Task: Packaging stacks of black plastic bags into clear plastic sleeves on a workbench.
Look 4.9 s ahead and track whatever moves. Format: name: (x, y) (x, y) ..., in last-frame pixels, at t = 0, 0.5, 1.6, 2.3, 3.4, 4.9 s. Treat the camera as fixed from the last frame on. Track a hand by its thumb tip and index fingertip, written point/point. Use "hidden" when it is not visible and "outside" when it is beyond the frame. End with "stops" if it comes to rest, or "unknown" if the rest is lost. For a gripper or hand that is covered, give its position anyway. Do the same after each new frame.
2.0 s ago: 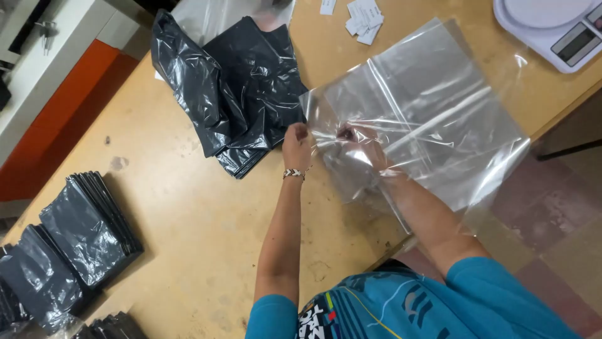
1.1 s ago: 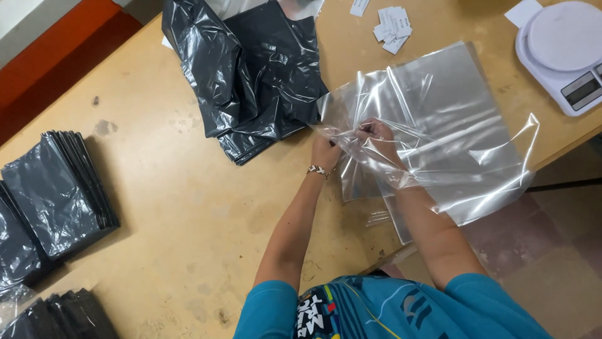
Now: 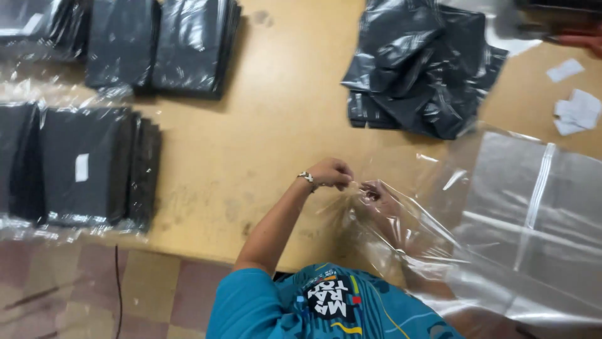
clear plastic sleeve: (442, 226) (381, 179) (361, 159) (361, 159) (361, 159) (308, 136)
stack of folded black plastic bags: (196, 42) (196, 42) (195, 46) (205, 146) (203, 164) (256, 203)
left hand: (351, 180)/(352, 177) (277, 129)/(276, 126) (161, 97)/(179, 99) (182, 194)/(167, 184) (215, 223)/(209, 207) (224, 148)/(225, 146)
right hand: (360, 197)/(371, 176) (255, 229)/(246, 233) (206, 68)/(223, 76) (229, 168)/(241, 170) (224, 204)/(243, 192) (185, 57)/(184, 56)

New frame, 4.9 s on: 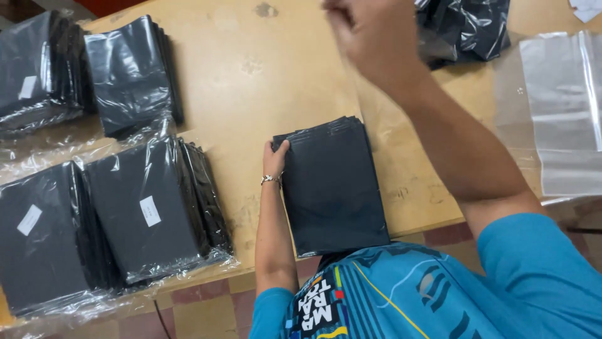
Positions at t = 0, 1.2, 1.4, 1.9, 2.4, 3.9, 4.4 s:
clear plastic sleeve: (381, 94) (316, 150) (316, 150) (321, 145) (322, 145) (320, 151) (324, 150)
left hand: (287, 141)/(282, 142) (312, 221)/(304, 207) (321, 223)/(321, 219) (326, 216)/(313, 220) (328, 217)/(319, 216) (334, 216)/(329, 216) (285, 213)/(285, 212)
right hand: (329, 6)/(326, 7) (357, 213)/(360, 214) (364, 212)/(368, 213) (355, 208)/(366, 208) (354, 208)/(360, 205) (343, 213)/(342, 208) (371, 199)/(367, 196)

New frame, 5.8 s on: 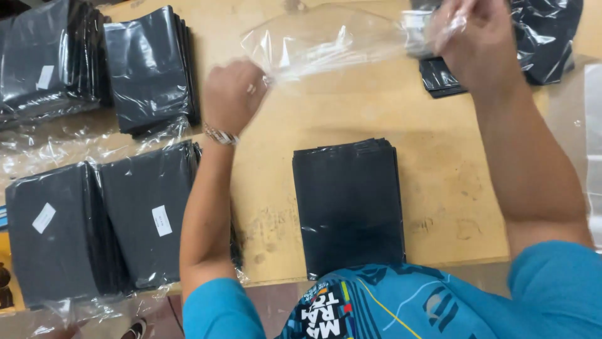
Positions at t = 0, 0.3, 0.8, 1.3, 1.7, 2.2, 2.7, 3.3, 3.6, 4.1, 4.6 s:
clear plastic sleeve: (343, 42) (333, 93) (331, 90) (319, 95) (321, 101) (322, 97) (326, 95) (326, 99) (330, 109) stops
left hand: (265, 75)/(260, 84) (288, 152)/(291, 149) (294, 156)/(290, 159) (291, 160)/(291, 166) (289, 163)/(288, 169) (299, 163)/(287, 165) (299, 160)/(289, 163) (304, 158)/(293, 164) (300, 173)/(294, 179) (288, 176)/(287, 181) (288, 180)/(286, 181)
right hand: (427, 40)/(449, 34) (390, 132)/(388, 131) (383, 139)/(379, 138) (367, 137)/(366, 138) (377, 148)/(377, 147) (396, 146)/(390, 146) (383, 148)/(395, 145) (376, 149)/(399, 145) (384, 142)/(399, 152) (390, 146)/(384, 144) (381, 142)/(375, 144)

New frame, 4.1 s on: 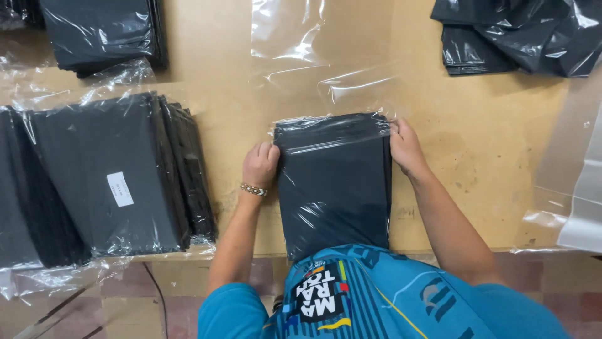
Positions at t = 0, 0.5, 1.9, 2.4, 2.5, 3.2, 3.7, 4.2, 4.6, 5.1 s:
clear plastic sleeve: (325, 73) (327, 72) (331, 91) (327, 91) (327, 96) (322, 91) (320, 95) (324, 111) (321, 111) (327, 138)
left hand: (274, 148)/(272, 153) (273, 151)/(271, 152) (285, 154)/(287, 142) (279, 161)/(283, 150) (278, 163)/(282, 154) (269, 161)/(266, 152) (268, 156)/(264, 154) (267, 185)/(264, 186) (269, 173)/(269, 164) (273, 207)/(279, 203)
right hand: (392, 125)/(386, 121) (383, 119)/(375, 120) (357, 141)/(352, 149) (362, 146)/(356, 151) (362, 146)/(355, 150) (380, 144)/(383, 137) (373, 138)/(374, 140) (380, 170)/(380, 168) (385, 160)/(385, 156) (390, 195)/(388, 192)

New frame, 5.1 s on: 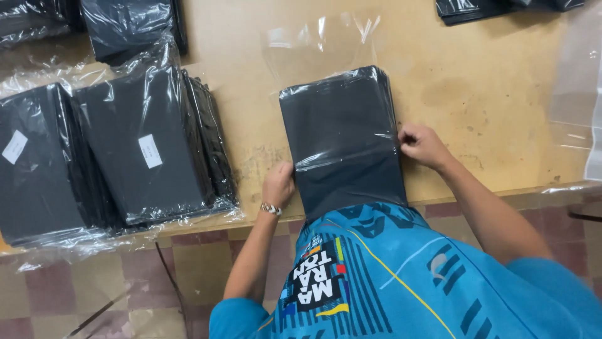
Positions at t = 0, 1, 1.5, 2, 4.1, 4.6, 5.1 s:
clear plastic sleeve: (334, 99) (320, 44) (323, 71) (326, 62) (349, 75) (353, 69) (358, 77)
stack of folded black plastic bags: (342, 141) (319, 44) (320, 67) (324, 57) (338, 79) stops
left hand: (288, 174)/(293, 170) (270, 103)/(271, 105) (295, 151)/(286, 145) (260, 118)/(259, 117) (379, 161)/(366, 163) (385, 148)/(383, 146) (378, 144)/(383, 145)
right hand: (400, 147)/(398, 143) (388, 78)/(391, 75) (391, 121)/(394, 108) (403, 80)/(409, 86) outside unknown

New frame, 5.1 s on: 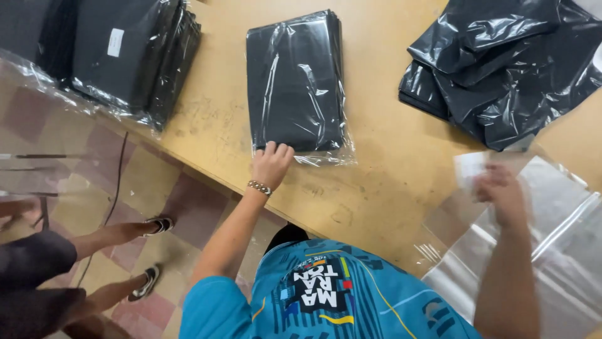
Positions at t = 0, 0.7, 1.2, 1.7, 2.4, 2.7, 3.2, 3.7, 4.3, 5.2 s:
clear plastic sleeve: (297, 89) (256, 89) (288, 106) (293, 111) (263, 131) (128, 70) (102, 34) (79, 23) (99, 19) (79, 10)
stack of folded black plastic bags: (295, 83) (295, 83) (295, 83) (304, 103) (273, 126) (151, 65) (119, 32) (93, 22) (93, 15) (93, 15)
small white paper label: (469, 170) (276, 78) (269, 84) (271, 89) (241, 94) (114, 23) outside stops
left hand: (283, 150)/(286, 153) (260, 154)/(259, 159) (276, 176)/(273, 178) (246, 117)/(240, 117) (218, 141)/(220, 131) (72, 83)/(71, 58) (65, 36)/(53, 21) outside outside (166, 3)/outside
right hand: (485, 185)/(490, 166) (279, 87)/(283, 72) (314, 181)/(321, 156) (334, 113)/(350, 113) (299, 137)/(303, 137) (171, 89)/(189, 74) (108, 42)/(127, 40) (87, 39)/(105, 39) (136, 107)/(143, 106) (326, 166)/(332, 163)

